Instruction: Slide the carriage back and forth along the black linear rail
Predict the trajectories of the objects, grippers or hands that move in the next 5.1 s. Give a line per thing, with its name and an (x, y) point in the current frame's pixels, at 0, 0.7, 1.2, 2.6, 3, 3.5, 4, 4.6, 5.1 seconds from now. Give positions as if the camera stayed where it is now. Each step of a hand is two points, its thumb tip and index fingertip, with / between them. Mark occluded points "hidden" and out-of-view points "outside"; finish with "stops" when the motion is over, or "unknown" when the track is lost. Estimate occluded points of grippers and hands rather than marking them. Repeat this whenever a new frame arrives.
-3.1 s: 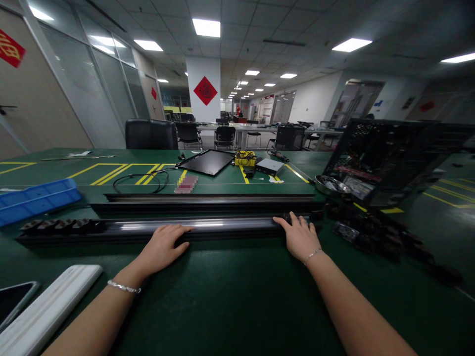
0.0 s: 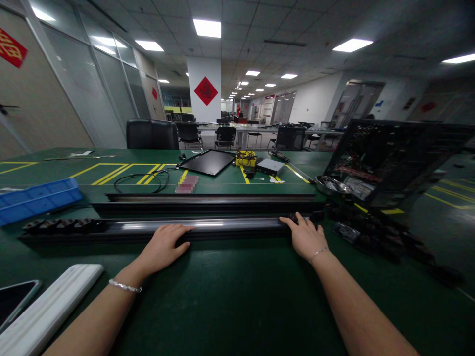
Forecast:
right hand: (300, 232)/(282, 217) (300, 231)/(284, 217) (300, 233)/(283, 218) (288, 219)/(295, 213) (288, 219)/(295, 213) (290, 219)/(295, 212) stops

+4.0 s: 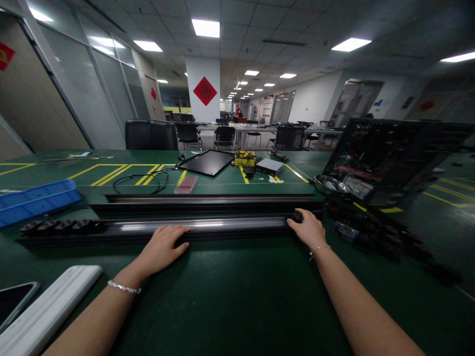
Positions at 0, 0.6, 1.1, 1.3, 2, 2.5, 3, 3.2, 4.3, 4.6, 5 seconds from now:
black carriage block: (299, 217) (300, 217) (300, 217) (301, 217) (302, 217) (303, 216) (305, 216) (305, 216) (308, 216) stops
right hand: (290, 219)/(295, 211) (291, 219)/(296, 210) (292, 219)/(295, 210) (293, 219)/(296, 210) (294, 219)/(297, 209) (295, 219)/(299, 208) (297, 219)/(301, 208) (298, 219)/(302, 208) (301, 219)/(307, 208) stops

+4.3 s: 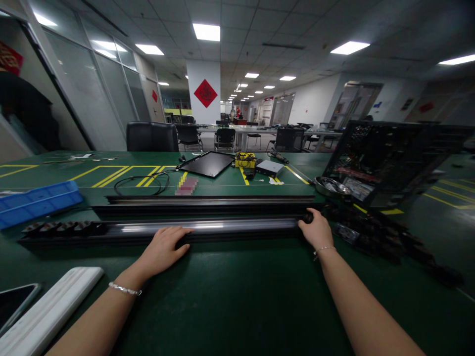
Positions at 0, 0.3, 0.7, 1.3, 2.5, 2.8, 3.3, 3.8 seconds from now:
right hand: (301, 220)/(307, 210) (302, 220)/(308, 210) (302, 220)/(309, 210) (304, 220)/(309, 210) (307, 220)/(316, 210) stops

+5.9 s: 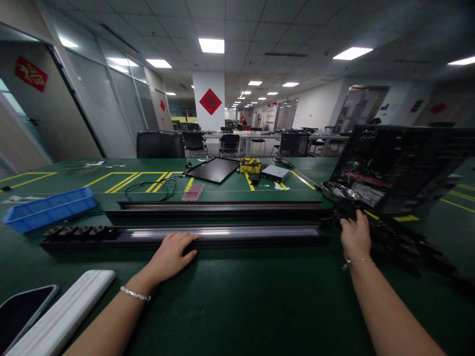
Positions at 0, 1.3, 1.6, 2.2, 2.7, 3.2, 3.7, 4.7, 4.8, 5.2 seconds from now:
black carriage block: (111, 233) (111, 235) (112, 236) (114, 235) (115, 235) (115, 236) (116, 235) (119, 235) stops
left hand: (194, 251)/(199, 237) (123, 235)/(103, 229) (121, 233)/(105, 228) (123, 232)/(107, 228) (124, 231)/(107, 228) (122, 232)/(108, 229) (123, 231)/(111, 228) (123, 232)/(118, 228) stops
right hand: (342, 218)/(356, 210) (285, 229)/(280, 221) stops

